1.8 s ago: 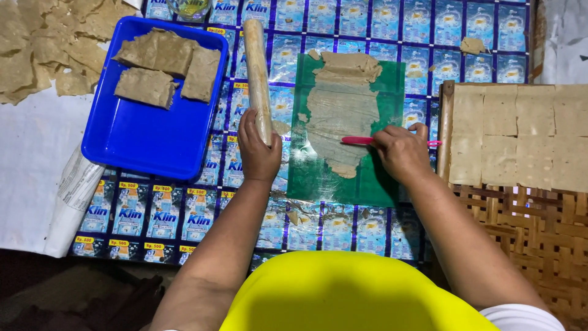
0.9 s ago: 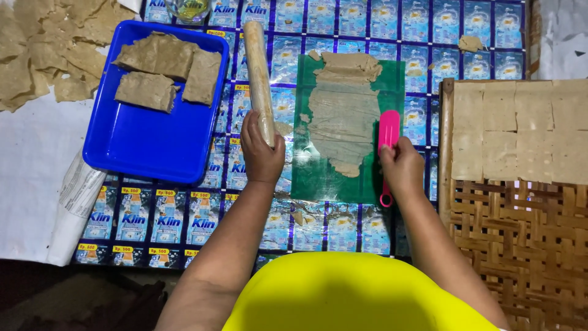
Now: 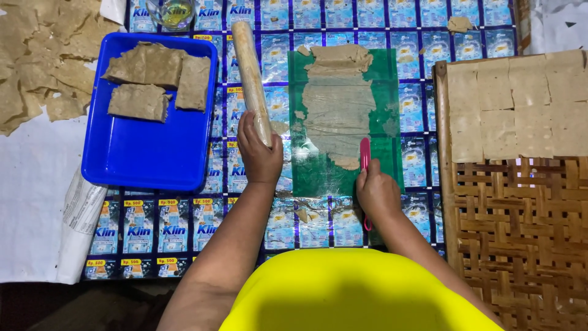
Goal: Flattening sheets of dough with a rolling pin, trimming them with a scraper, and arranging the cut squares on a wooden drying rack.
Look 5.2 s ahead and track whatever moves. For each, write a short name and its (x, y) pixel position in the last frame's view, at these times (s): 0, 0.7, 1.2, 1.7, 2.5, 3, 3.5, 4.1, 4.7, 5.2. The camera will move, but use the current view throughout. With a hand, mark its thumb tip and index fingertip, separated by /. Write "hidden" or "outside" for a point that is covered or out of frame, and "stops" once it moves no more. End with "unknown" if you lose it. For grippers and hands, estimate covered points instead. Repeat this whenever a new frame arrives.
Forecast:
pink plastic scraper: (366, 170) (365, 130) (367, 118) (346, 172) (343, 161) (342, 134) (354, 112) (387, 157) (385, 79) (384, 157)
ragged sheet of tan dough: (338, 103) (338, 103) (338, 103) (338, 103) (338, 103) (338, 103) (338, 103) (338, 103) (336, 87) (343, 79)
right hand: (362, 172)/(370, 173) (362, 126)/(368, 128) (363, 114)/(370, 116) (340, 176)/(349, 178) (337, 164)/(345, 161) (336, 133)/(344, 133) (351, 114)/(358, 114) (392, 169)/(381, 148) (394, 84)/(385, 81) (383, 160)/(382, 165)

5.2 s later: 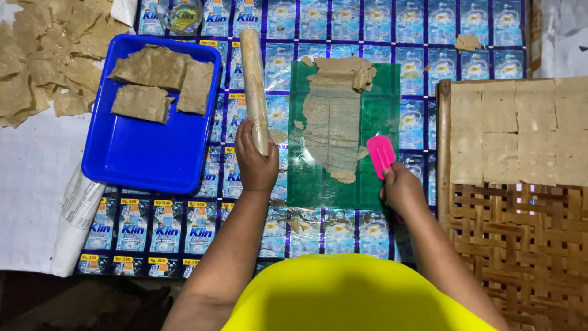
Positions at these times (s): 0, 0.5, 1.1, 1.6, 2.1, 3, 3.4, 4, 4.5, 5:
pink plastic scraper: (386, 167) (306, 170) (386, 176) (382, 134) (394, 146) (402, 141) stops
cut rectangle of dough: (345, 121) (345, 121) (345, 121) (353, 108) (326, 94) (414, 162) (503, 190) outside outside outside
small dough trimming: (342, 165) (293, 158) (298, 148) stops
left hand: (268, 141)/(253, 121) (268, 140)/(252, 122) (280, 133)/(267, 112) (360, 143)/(360, 114) (316, 83)/(316, 80) (397, 139)/(406, 148) (500, 156)/(485, 170) (503, 231)/(511, 209) stops
right hand: (382, 172)/(382, 177) (320, 187)/(311, 167) (391, 198)/(381, 178) (386, 142)/(375, 142) (400, 159)/(393, 146) (457, 150)/(437, 151) (543, 193)/(524, 189) outside outside outside

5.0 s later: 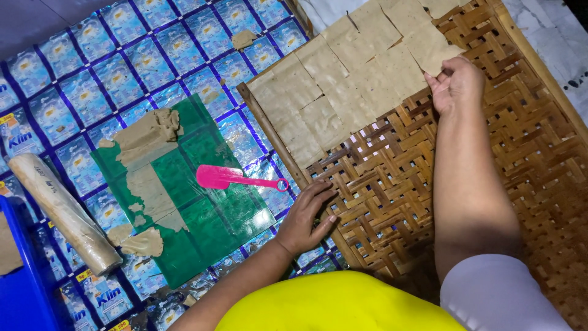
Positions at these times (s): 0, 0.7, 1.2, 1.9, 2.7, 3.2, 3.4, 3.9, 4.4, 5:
pink plastic scraper: (234, 179) (234, 179) (234, 179) (221, 188) (161, 165) (211, 124) (175, 119) (181, 158) (200, 157) (188, 163)
ragged sheet of tan dough: (144, 143) (144, 143) (144, 143) (144, 143) (144, 151) (155, 150) (152, 149) (152, 167) (164, 166) (165, 164)
small dough trimming: (143, 243) (143, 243) (143, 243) (139, 228) (134, 210) hidden hidden hidden hidden hidden
left hand: (336, 216)/(335, 191) (336, 216)/(334, 193) (330, 217)/(329, 194) (149, 260)/(138, 247) (126, 224)/(122, 216) (121, 165)/(120, 158) (115, 151)/(117, 139) (121, 177)/(130, 165) (171, 172)/(155, 149) (176, 166)/(161, 147)
right hand: (447, 63)/(449, 58) (448, 75)/(459, 65) (449, 82)/(464, 74) (235, 196)/(223, 190) (163, 171)/(160, 167) (212, 124)/(217, 125) (174, 119)/(180, 120) (187, 157)/(182, 154) (197, 171)/(210, 169) (185, 175)/(194, 172)

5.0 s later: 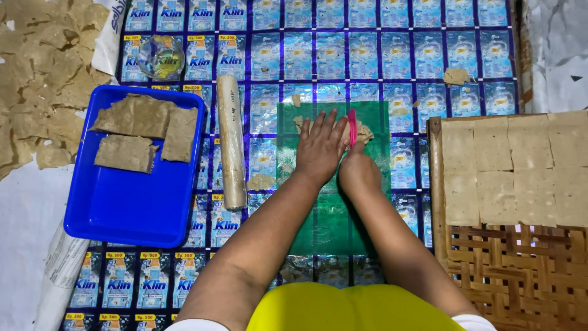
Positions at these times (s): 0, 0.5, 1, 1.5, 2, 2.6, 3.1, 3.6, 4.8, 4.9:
wooden rolling pin: (231, 143) (231, 143) (231, 143) (231, 143) (231, 143) (231, 143) (231, 143) (264, 150) (326, 144) (327, 148)
pink plastic scraper: (353, 143) (384, 127) (352, 113) (322, 144) (319, 143) (390, 153) (416, 171) (397, 193) (396, 204) (396, 204)
ragged sheet of tan dough: (341, 134) (326, 133) (324, 134) (327, 135) (329, 132) (343, 130) (341, 137) (327, 133) stops
left hand: (349, 142)/(346, 118) (301, 134)/(300, 112) (302, 127)/(305, 120) (309, 150)/(307, 124) (300, 141)/(298, 133) (355, 137)/(348, 107) (351, 139)/(336, 103) (252, 194)/(238, 164) (298, 130)/(294, 115) (299, 138)/(294, 117)
right hand: (350, 153)/(354, 154) (373, 142)/(381, 141) (340, 135)/(350, 119) (323, 157)/(329, 159) (321, 154)/(325, 159) (385, 164)/(378, 170) (412, 189)/(428, 170) (390, 187)/(391, 169) (362, 127)/(361, 109) (361, 134)/(364, 109)

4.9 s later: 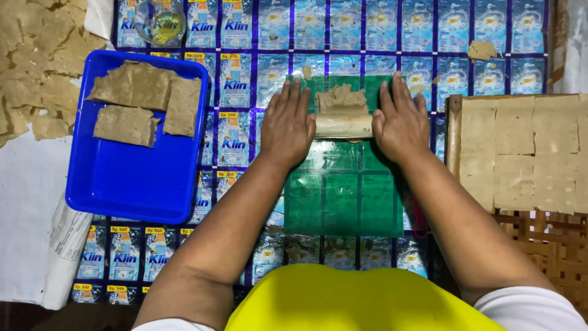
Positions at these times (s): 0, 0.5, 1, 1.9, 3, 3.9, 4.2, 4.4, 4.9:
wooden rolling pin: (340, 126) (344, 107) (343, 131) (339, 127) (346, 140) (341, 125) (341, 116) (339, 132) (344, 163)
left hand: (312, 114)/(307, 90) (307, 70)/(300, 43) (311, 110)/(305, 79) (310, 100)/(303, 72) (313, 121)/(307, 96) (312, 95)/(304, 72) (307, 84)/(299, 52) (310, 112)/(305, 88) (312, 181)/(308, 151)
right hand: (378, 111)/(383, 84) (378, 61)/(388, 32) (371, 104)/(377, 80) (364, 95)/(375, 70) (385, 162)/(383, 130) (368, 98)/(376, 77) (363, 82)/(378, 55) (363, 112)/(372, 88) (362, 181)/(381, 147)

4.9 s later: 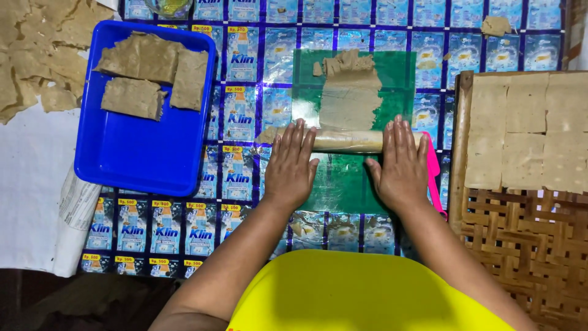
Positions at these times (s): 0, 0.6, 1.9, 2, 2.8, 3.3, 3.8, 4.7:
wooden rolling pin: (349, 141) (349, 93) (342, 143) (345, 138) (370, 151) (335, 136) (334, 123) (336, 86)
left hand: (317, 158)/(313, 128) (317, 54)/(305, 22) (313, 158)/(306, 129) (317, 149)/(310, 119) (362, 119)/(364, 108) (307, 120)/(305, 93) (312, 101)/(306, 78) (323, 32)/outside
right hand: (367, 160)/(388, 124) (378, 46)/(396, 18) (363, 162)/(387, 128) (368, 152)/(391, 117) (384, 181)/(400, 160) (360, 123)/(374, 96) (366, 107)/(383, 83) (374, 34)/(398, 7)

